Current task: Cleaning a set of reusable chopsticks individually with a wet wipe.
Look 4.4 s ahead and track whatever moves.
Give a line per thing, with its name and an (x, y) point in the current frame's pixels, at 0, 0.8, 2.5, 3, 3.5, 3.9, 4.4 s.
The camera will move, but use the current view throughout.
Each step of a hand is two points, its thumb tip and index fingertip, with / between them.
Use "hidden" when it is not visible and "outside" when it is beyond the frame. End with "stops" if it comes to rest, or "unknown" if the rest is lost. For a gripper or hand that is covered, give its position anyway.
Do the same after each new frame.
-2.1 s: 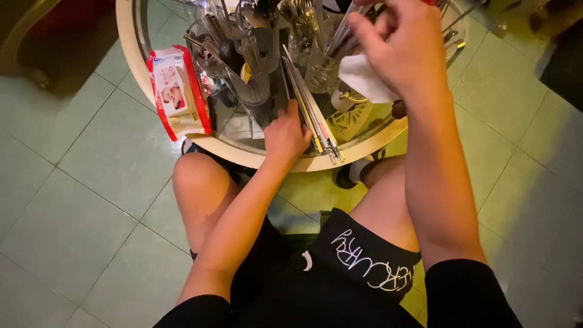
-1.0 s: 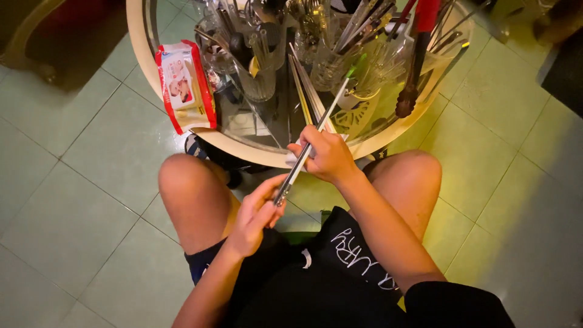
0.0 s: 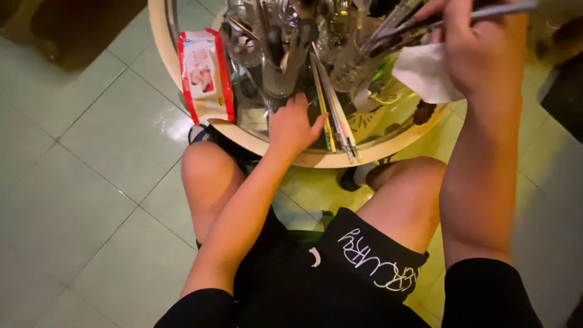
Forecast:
white wet wipe: (424, 73) (388, 127) hidden (395, 102) (361, 144) (340, 156) (380, 121)
yellow chopstick: (323, 106) (323, 106) (323, 106) (323, 106) (315, 96) (304, 110) (341, 132)
left hand: (324, 115)/(302, 98) (293, 115)/(286, 105) (305, 156)/(308, 138) (316, 121)/(304, 120) (323, 123)/(306, 121) (309, 134)/(295, 135) (338, 152)/(330, 166)
right hand: outside/(430, 13) (419, 86)/(409, 86) unknown

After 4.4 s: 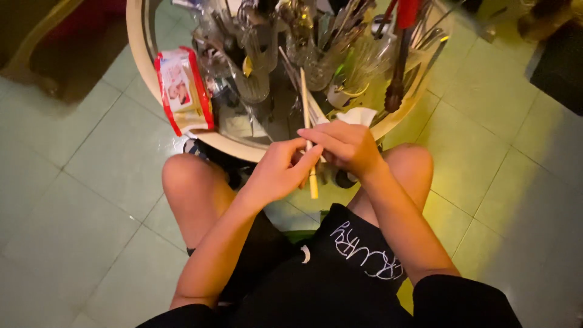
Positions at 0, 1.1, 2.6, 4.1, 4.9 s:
white wet wipe: (355, 118) (371, 54) (340, 155) (369, 109) (340, 147)
yellow chopstick: (308, 132) outside (347, 16) stops
pink-tipped chopstick: hidden hidden hidden (311, 95) (298, 102)
left hand: (317, 152)/(312, 166) (320, 134)/(332, 128) (320, 109)/(325, 98) (320, 127)/(327, 120) (302, 107)/(306, 101)
right hand: (317, 143)/(305, 130) (361, 6)/outside (341, 129)/(338, 110) (385, 62)/(391, 43) (347, 114)/(341, 106)

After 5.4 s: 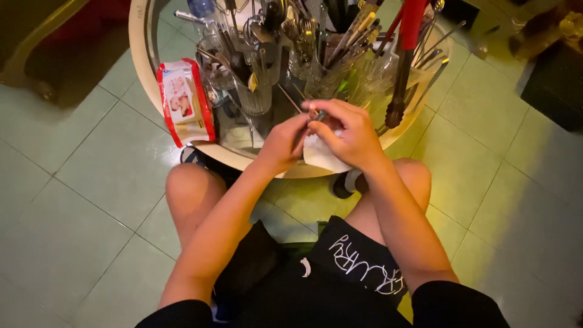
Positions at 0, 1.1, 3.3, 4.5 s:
white wet wipe: (322, 152) (364, 75) hidden (477, 25)
pink-tipped chopstick: (314, 116) (336, 30) hidden hidden
dark chopstick with metal end: (293, 102) (309, 116) hidden hidden
cream chopstick: (303, 97) (303, 97) (301, 125) hidden
left hand: (310, 131)/(313, 116) (309, 130)/(325, 119) (313, 138)/(320, 120) (303, 114)/(299, 95)
right hand: (315, 121)/(313, 98) (371, 33)/(375, 10) unknown

